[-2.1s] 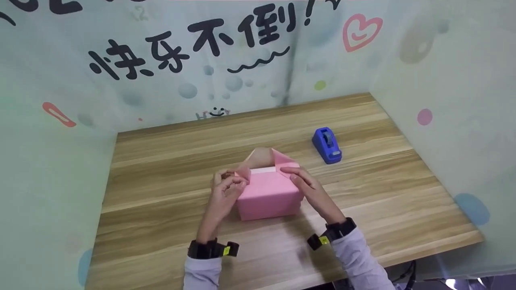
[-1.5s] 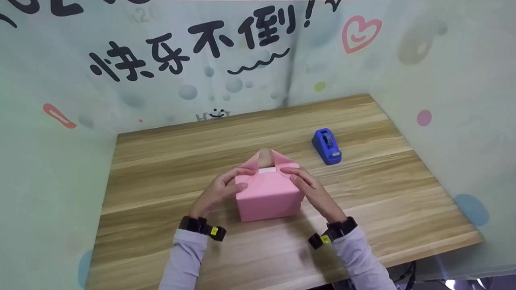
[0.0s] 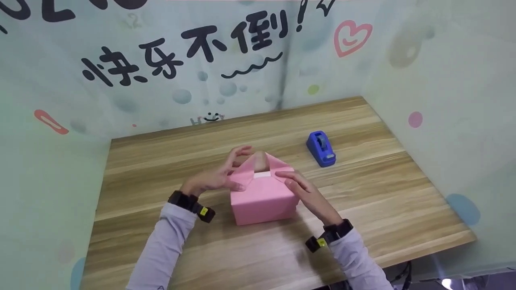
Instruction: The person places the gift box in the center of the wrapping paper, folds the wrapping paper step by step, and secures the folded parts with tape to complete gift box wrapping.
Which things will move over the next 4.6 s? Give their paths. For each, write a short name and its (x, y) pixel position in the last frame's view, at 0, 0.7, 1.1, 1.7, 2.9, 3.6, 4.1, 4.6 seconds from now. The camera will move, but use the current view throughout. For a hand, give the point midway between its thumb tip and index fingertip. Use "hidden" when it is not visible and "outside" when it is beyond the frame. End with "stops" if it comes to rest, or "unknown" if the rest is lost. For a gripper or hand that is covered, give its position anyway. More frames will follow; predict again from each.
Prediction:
left hand: (247, 163) (246, 174) (246, 175) (246, 179) (254, 193) stops
right hand: (280, 172) (279, 171) (279, 167) (279, 167) (276, 189) (322, 155) (326, 150) (325, 150)

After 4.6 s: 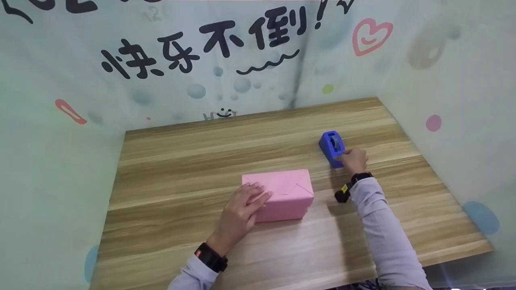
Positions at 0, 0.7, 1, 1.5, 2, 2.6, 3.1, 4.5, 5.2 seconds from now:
piece of clear tape: hidden hidden hidden (345, 157) (347, 159) (345, 160) (344, 162) (287, 194) (286, 196)
right hand: (338, 151) (339, 146) (343, 141) (350, 152) (347, 156) (344, 156) (344, 157) (287, 188) (287, 192)

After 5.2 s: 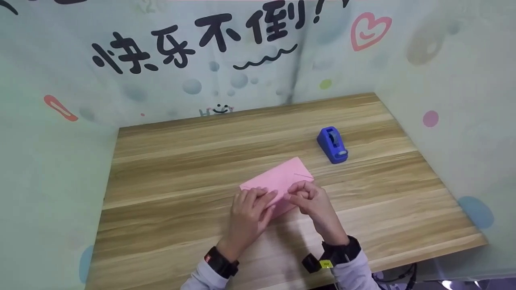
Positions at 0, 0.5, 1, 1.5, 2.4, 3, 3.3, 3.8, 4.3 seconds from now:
piece of clear tape: (285, 193) (283, 192) (279, 191) (287, 192) (282, 191) (282, 191) (283, 191) (283, 172) (285, 179)
right hand: (286, 189) (284, 188) (281, 187) (287, 187) (282, 189) (285, 185) (286, 185) (294, 166) (286, 179)

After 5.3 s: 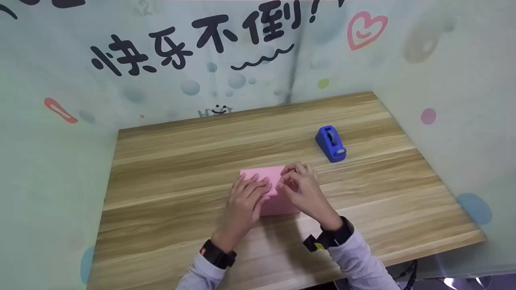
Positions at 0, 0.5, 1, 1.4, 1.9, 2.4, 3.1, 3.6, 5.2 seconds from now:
left hand: (269, 185) (269, 184) (268, 181) (244, 178) (248, 189) (234, 184) (230, 191) (235, 183) (256, 165)
right hand: (278, 181) (276, 178) (277, 186) (272, 183) (276, 162) (302, 178) stops

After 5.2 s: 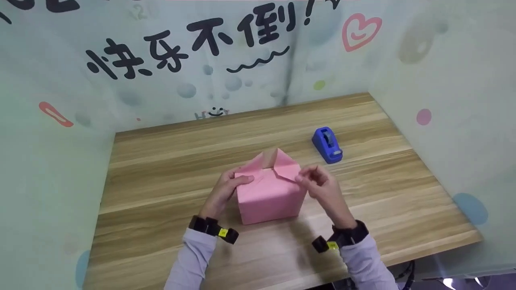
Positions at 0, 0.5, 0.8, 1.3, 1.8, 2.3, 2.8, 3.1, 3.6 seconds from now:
left hand: (252, 167) (252, 169) (255, 173) (259, 190) (263, 197) (262, 197) (262, 195) (262, 196) (233, 184)

